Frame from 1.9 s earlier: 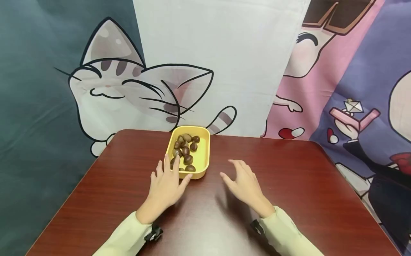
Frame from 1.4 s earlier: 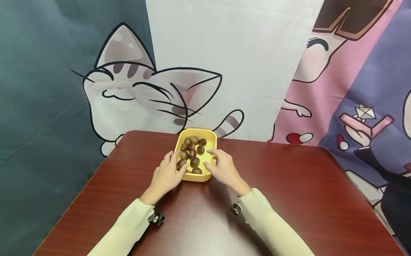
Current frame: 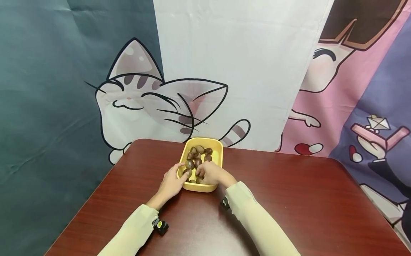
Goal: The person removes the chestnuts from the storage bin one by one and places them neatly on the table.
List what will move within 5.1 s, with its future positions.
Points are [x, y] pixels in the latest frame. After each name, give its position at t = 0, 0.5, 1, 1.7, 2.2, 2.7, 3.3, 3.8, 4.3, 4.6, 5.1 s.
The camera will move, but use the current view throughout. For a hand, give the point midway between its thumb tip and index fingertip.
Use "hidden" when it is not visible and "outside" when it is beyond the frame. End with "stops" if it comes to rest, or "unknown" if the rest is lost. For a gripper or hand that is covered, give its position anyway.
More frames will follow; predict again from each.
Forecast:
brown chestnut: [200, 180] [204, 168] [228, 154] [228, 166] stops
brown chestnut: [200, 173] [200, 173] [200, 173] [200, 173] [200, 173] [200, 173] [199, 172] [198, 171] [198, 171] [198, 171] [201, 163]
right hand: [198, 179] [202, 169] [228, 155] [228, 164] [230, 162] [209, 156] [197, 168] [199, 174] [198, 175] [198, 175] [200, 166]

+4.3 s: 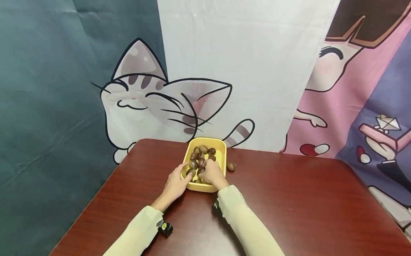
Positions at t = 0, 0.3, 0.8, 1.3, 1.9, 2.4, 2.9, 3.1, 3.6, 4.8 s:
brown chestnut: [202, 171] [201, 171] [205, 163] [223, 156] [241, 161] [242, 166] stops
right hand: [201, 175] [202, 175] [203, 167] [222, 158] [240, 164] [242, 168] [242, 169] [239, 163] [205, 165] [195, 182]

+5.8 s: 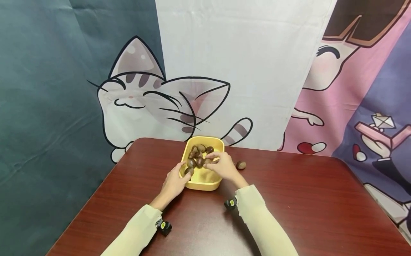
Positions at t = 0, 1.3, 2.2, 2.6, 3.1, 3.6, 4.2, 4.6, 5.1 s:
brown chestnut: [208, 161] [251, 168] stops
right hand: [204, 163] [251, 167] [252, 164] [228, 157] [206, 161] [191, 170] [187, 178] [187, 179] [189, 180]

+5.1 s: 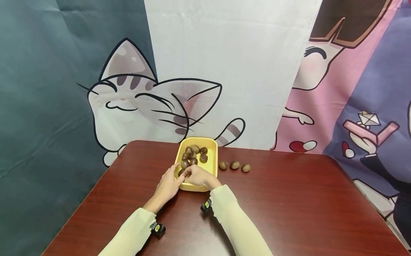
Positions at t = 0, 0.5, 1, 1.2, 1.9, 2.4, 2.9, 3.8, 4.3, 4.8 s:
brown chestnut: [187, 173] [187, 173] [189, 170] [190, 167] [214, 155] [236, 157] [253, 164] [256, 170] stops
right hand: [182, 182] [183, 182] [182, 176] [184, 170] [210, 156] [236, 157] [254, 163] [258, 168] [252, 161] [202, 155]

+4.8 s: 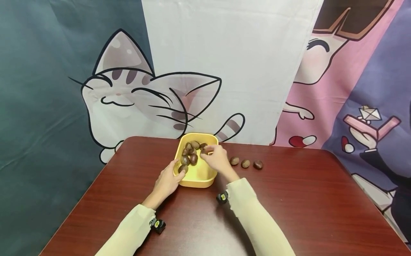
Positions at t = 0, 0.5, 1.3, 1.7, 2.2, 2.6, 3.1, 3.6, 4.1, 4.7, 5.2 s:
brown chestnut: [183, 169] [183, 169] [183, 169] [184, 167] [189, 165] [198, 160] [222, 154] [227, 162] [224, 172] stops
right hand: [202, 152] [184, 165] [182, 171] [184, 174] [185, 170] [195, 162] [220, 155] [225, 164] [223, 174] [219, 161] [196, 160]

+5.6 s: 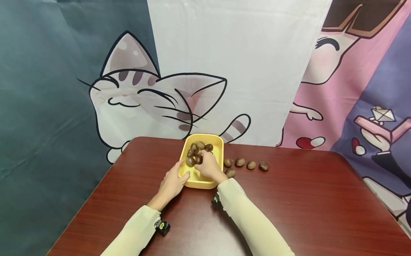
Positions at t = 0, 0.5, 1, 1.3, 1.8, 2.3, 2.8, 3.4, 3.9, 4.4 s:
brown chestnut: [198, 159] [198, 162] [197, 163] [197, 160] [202, 160] [214, 160] [230, 162] [241, 171] stops
right hand: [196, 161] [195, 163] [194, 164] [194, 161] [200, 160] [211, 161] [228, 163] [240, 172] [240, 175] [240, 171]

